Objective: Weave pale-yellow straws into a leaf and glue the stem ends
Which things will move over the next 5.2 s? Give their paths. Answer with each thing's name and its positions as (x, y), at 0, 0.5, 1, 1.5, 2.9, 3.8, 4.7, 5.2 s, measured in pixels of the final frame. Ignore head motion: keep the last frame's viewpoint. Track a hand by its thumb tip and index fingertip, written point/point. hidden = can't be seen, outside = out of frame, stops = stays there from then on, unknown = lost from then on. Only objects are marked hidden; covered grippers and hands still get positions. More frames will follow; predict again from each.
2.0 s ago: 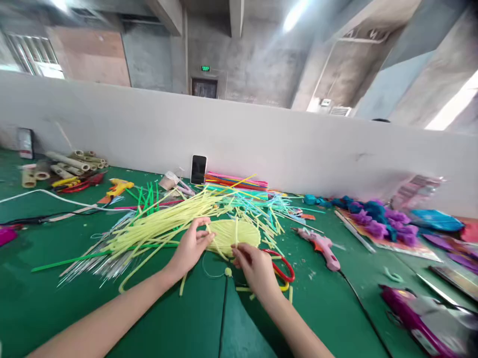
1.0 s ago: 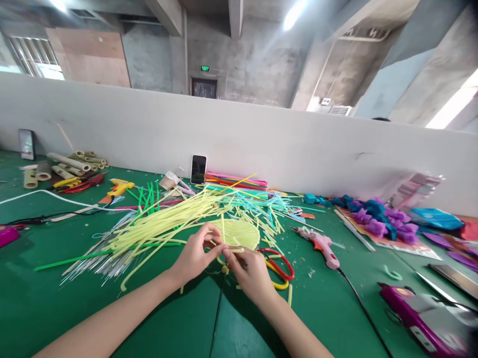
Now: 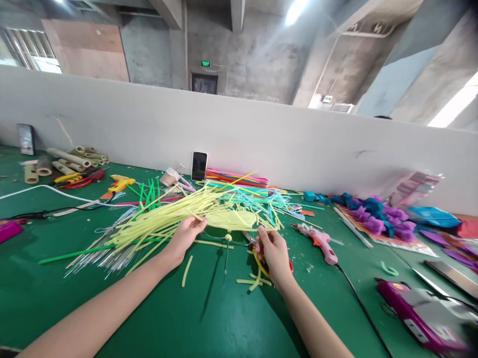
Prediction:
pale-yellow straw: (228, 230) (227, 226) (232, 238) (232, 241) (287, 236) (291, 236) (274, 242) (273, 243)
left hand: (210, 220)/(209, 222) (207, 219)/(204, 223) (199, 210)/(198, 210) (189, 216)/(188, 221) (197, 227)/(200, 220) (215, 241)/(213, 238) (221, 247)/(219, 250) (215, 241)/(216, 235)
right hand: (258, 225)/(258, 238) (256, 228)/(253, 228) (259, 225)/(256, 225) (269, 226)/(277, 223) (318, 220)/(301, 230) (297, 226)/(282, 237) (296, 221)/(285, 241) (294, 219)/(285, 240)

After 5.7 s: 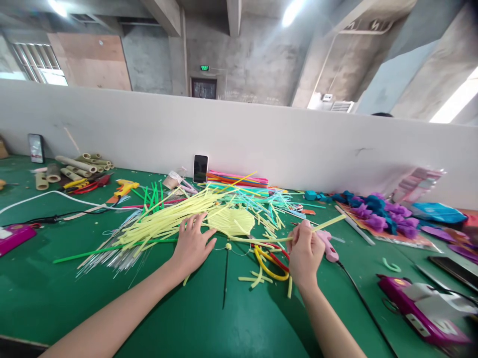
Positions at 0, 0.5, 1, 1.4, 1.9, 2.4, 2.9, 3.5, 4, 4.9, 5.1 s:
pale-yellow straw: (282, 239) (272, 241) (265, 243) (264, 244) (236, 244) (234, 244) (233, 242) (232, 254) (230, 252) (230, 244) (230, 245)
left hand: (214, 237)/(217, 233) (217, 239)/(220, 235) (218, 237)/(220, 237) (218, 236)/(219, 238) (218, 224)/(218, 227) (216, 221)/(218, 219) (219, 227)/(217, 236) (229, 236)/(227, 244) (230, 236)/(229, 246) (233, 243)/(230, 251) (235, 246)/(231, 252)
right hand: (305, 219)/(297, 242) (291, 219)/(282, 238) (286, 218)/(278, 236) (284, 219)/(278, 236) (253, 229)/(252, 241) (249, 234)/(245, 235) (245, 235)/(245, 228) (241, 237)/(235, 229) (237, 239)/(233, 231) (233, 243)/(232, 245) (235, 242)/(236, 252)

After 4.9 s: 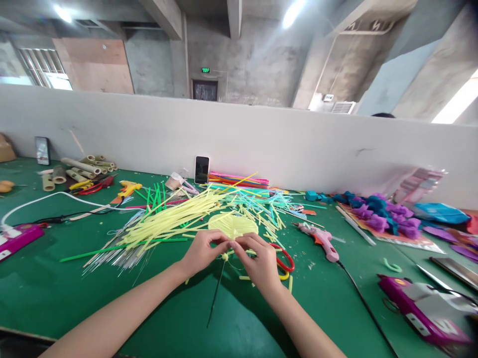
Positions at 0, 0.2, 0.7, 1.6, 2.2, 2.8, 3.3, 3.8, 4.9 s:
pale-yellow straw: (231, 244) (231, 244) (232, 240) (231, 245) (235, 237) (235, 235) (237, 226) (234, 238) (232, 243)
left hand: (234, 243)/(231, 250) (235, 246)/(231, 252) (233, 244)/(233, 242) (216, 218)/(214, 223) (213, 218)/(211, 223) (213, 217)/(213, 223) (207, 213)/(209, 219) (217, 228)/(218, 226) (231, 246)/(228, 247)
right hand: (234, 242)/(233, 245) (235, 242)/(236, 252) (232, 244)/(232, 252) (250, 225)/(250, 232) (255, 222)/(255, 227) (262, 222)/(257, 219) unknown

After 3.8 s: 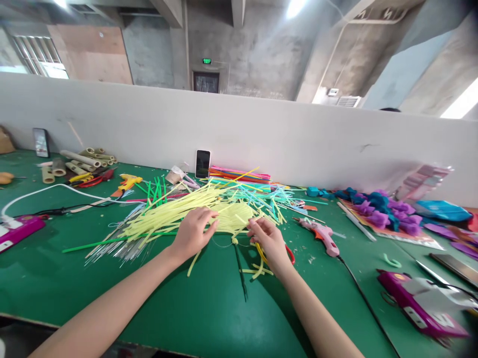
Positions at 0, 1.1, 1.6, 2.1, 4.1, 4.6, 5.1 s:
pale-yellow straw: (235, 232) (233, 237) (234, 238) (234, 239) (242, 223) (245, 224) (246, 225)
left hand: (219, 222)/(220, 220) (232, 239)/(229, 241) (233, 242)/(231, 242) (232, 242)/(232, 245) (216, 223)/(214, 226) (214, 224)/(213, 227) (214, 227)/(215, 230)
right hand: (251, 220)/(249, 222) (236, 230)/(235, 227) (238, 228)/(237, 226) (241, 228)/(239, 226) unknown

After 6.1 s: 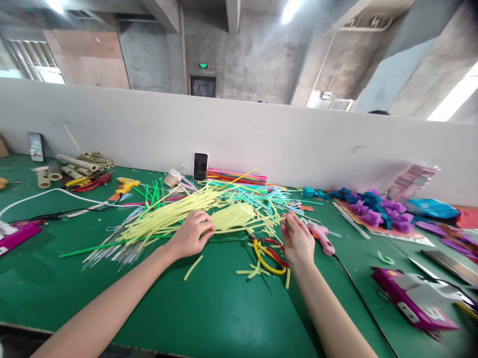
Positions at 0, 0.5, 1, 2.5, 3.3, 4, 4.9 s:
pale-yellow straw: (245, 228) (247, 230) hidden (250, 228) (233, 238) stops
left hand: (214, 232)/(214, 235) (214, 233)/(212, 237) (202, 216)/(202, 214) (229, 240)/(234, 233) (227, 248)/(221, 253) (225, 241)/(225, 243) (221, 235)/(221, 239)

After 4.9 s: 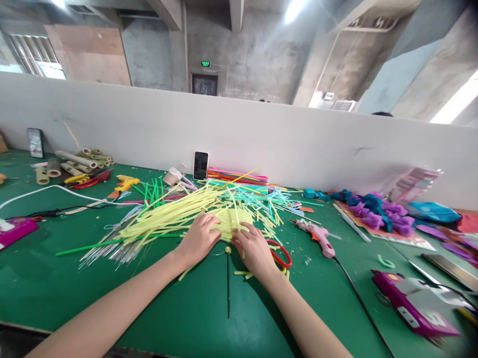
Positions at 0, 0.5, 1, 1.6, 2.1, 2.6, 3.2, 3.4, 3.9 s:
left hand: (220, 235)/(220, 239) (220, 236)/(221, 239) (218, 236)/(218, 239) (218, 238)/(215, 238) (214, 239)/(209, 241) (216, 239)/(209, 243) (214, 228)/(209, 231) (211, 228)/(203, 235) (204, 216)/(199, 221)
right hand: (237, 239)/(232, 240) (235, 239)/(231, 241) (236, 239)/(231, 241) (236, 240)/(231, 240) (237, 241)/(231, 242) (242, 238)/(239, 241) (241, 238)/(238, 241) (241, 239)/(238, 241) (247, 232)/(241, 224)

